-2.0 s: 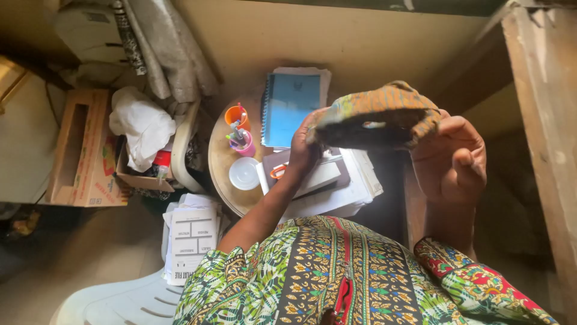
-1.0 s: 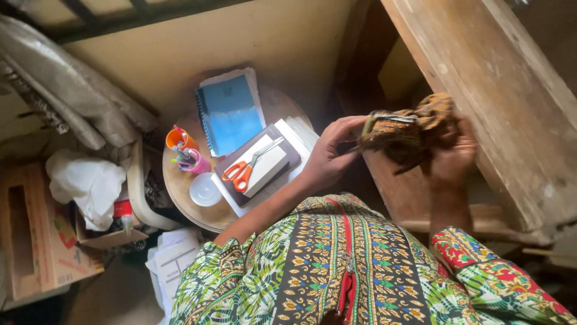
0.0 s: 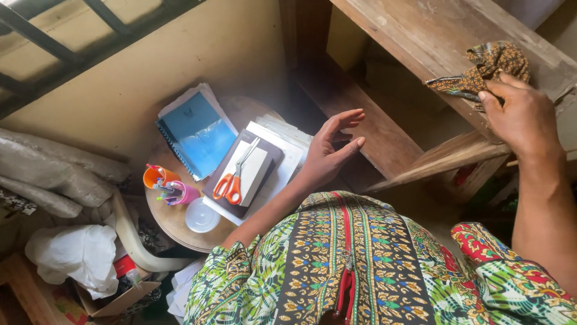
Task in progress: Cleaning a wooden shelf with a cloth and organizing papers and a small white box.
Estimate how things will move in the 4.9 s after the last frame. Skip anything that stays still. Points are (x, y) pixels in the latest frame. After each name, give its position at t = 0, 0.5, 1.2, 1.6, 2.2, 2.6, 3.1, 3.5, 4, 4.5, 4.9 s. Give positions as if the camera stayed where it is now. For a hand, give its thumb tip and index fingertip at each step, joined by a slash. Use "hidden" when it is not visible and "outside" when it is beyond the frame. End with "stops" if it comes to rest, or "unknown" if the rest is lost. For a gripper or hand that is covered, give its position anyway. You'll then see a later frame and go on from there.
brown patterned cloth: (490, 70) (519, 30) (573, 67) (500, 73) outside outside outside outside outside outside outside
left hand: (363, 141)/(361, 111) (380, 131)/(376, 102) (397, 123)/(394, 94) (391, 118)/(388, 91) (375, 89)/(367, 62) (347, 75)/(336, 55) (335, 69)/(324, 52) (335, 70)/(325, 53) (332, 71)/(321, 54) (348, 50)/(337, 25) (395, 32)/(383, 2)
right hand: (483, 96)/(490, 85) (521, 57)/(527, 48) (574, 96)/outside (488, 100)/(496, 80) (348, 14)/outside outside outside unknown

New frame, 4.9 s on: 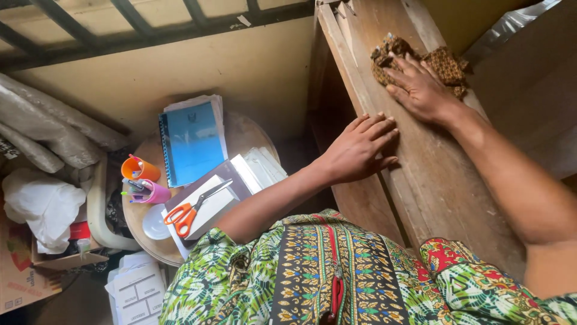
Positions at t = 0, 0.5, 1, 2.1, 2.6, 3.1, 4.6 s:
brown patterned cloth: (419, 68) (412, 22) (422, 26) (499, 232) (428, 190) (439, 204) (496, 256)
left hand: (395, 162)/(396, 130) (387, 184)/(390, 127) (385, 183)/(387, 125) (389, 184)/(392, 127) (379, 175)/(391, 128) (387, 181)/(391, 129) (387, 174)/(386, 126)
right hand: (389, 92)/(384, 74) (372, 23)/(381, 6) (402, 46)/(419, 29) (457, 272)/(472, 229) (395, 240)/(394, 196) (392, 245)/(404, 205) (475, 266)/(491, 248)

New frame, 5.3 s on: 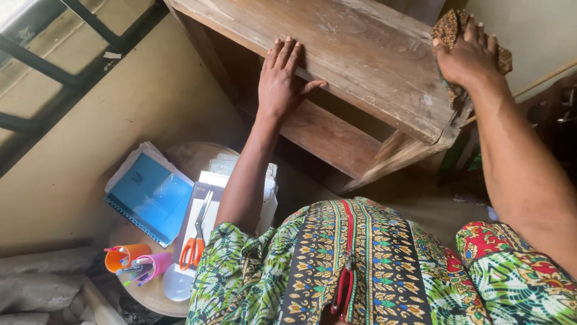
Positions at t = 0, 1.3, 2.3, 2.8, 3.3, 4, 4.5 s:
brown patterned cloth: (464, 45) (406, 75) (377, 57) outside outside (483, 65) (459, 116)
left hand: (325, 84)/(296, 43) (409, 101)/(391, 53) (365, 48)/(368, 20) outside outside (447, 113)/(458, 69) (447, 123)/(447, 113)
right hand: (438, 41)/(461, 34) (430, 75)/(439, 51) (421, 83)/(430, 68) (427, 96)/(438, 79) (418, 122)/(433, 89) (428, 88)/(470, 28) (456, 93)/(433, 63)

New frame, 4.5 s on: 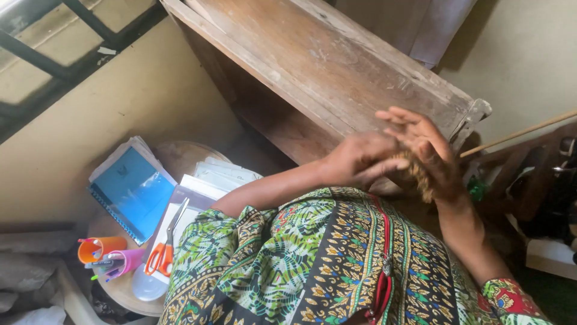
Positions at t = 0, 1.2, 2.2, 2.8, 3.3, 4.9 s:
brown patterned cloth: (413, 170) (427, 142) (314, 27) (346, 78) (292, 38) outside
left hand: (401, 176)/(403, 166) (415, 163)/(422, 124) (307, 40)/(306, 17) (328, 98)/(334, 66) (280, 55)/(283, 29) outside
right hand: (410, 150)/(396, 118) (472, 109)/(466, 92) (391, 137)/(423, 92) (395, 133)/(426, 88) (393, 136)/(427, 87) (385, 150)/(422, 86)

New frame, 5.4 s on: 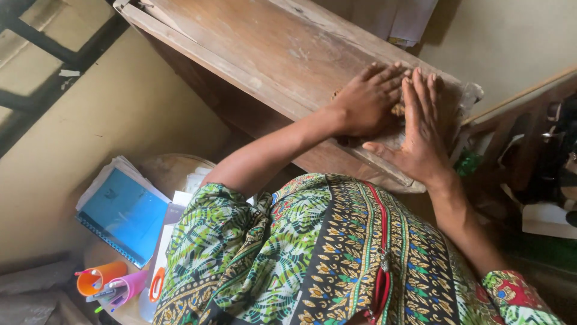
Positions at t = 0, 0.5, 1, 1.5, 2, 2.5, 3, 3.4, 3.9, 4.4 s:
brown patterned cloth: (395, 104) (390, 145) (448, 81) (413, 149) (430, 62) (408, 92) (369, 156) (372, 142) (333, 118) (247, 62)
left hand: (404, 115)/(409, 76) (395, 128)/(401, 81) (398, 114)/(385, 74) (402, 114)/(388, 77) (399, 111)/(384, 70) (395, 105)/(378, 55) (385, 104)/(381, 60) (372, 159)/(377, 121) (328, 134)/(326, 110) (240, 72)/(237, 47)
right hand: (365, 149)/(408, 78) (365, 154)/(397, 93) (449, 92)/(451, 79) (422, 166)/(415, 143) (440, 68)/(438, 54) (416, 96)/(403, 87) (371, 154)/(374, 149) (373, 154)/(385, 128) (361, 174)/(373, 120) (361, 175)/(365, 129)

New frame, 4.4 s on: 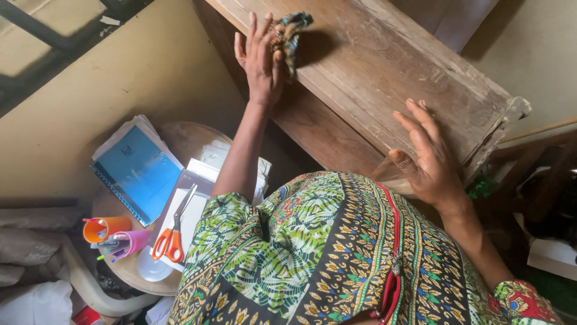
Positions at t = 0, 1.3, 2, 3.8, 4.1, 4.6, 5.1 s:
brown patterned cloth: (287, 41) outside (337, 78) hidden (353, 7) (447, 74) (469, 119)
left hand: (279, 49)/(280, 25) outside (324, 89)/(321, 65) unknown
right hand: (392, 156)/(398, 114) (389, 168)/(392, 126) (394, 165)/(394, 123) (428, 161)/(428, 118) (423, 162)/(422, 119) (417, 154)/(415, 114) (472, 158)/(478, 128)

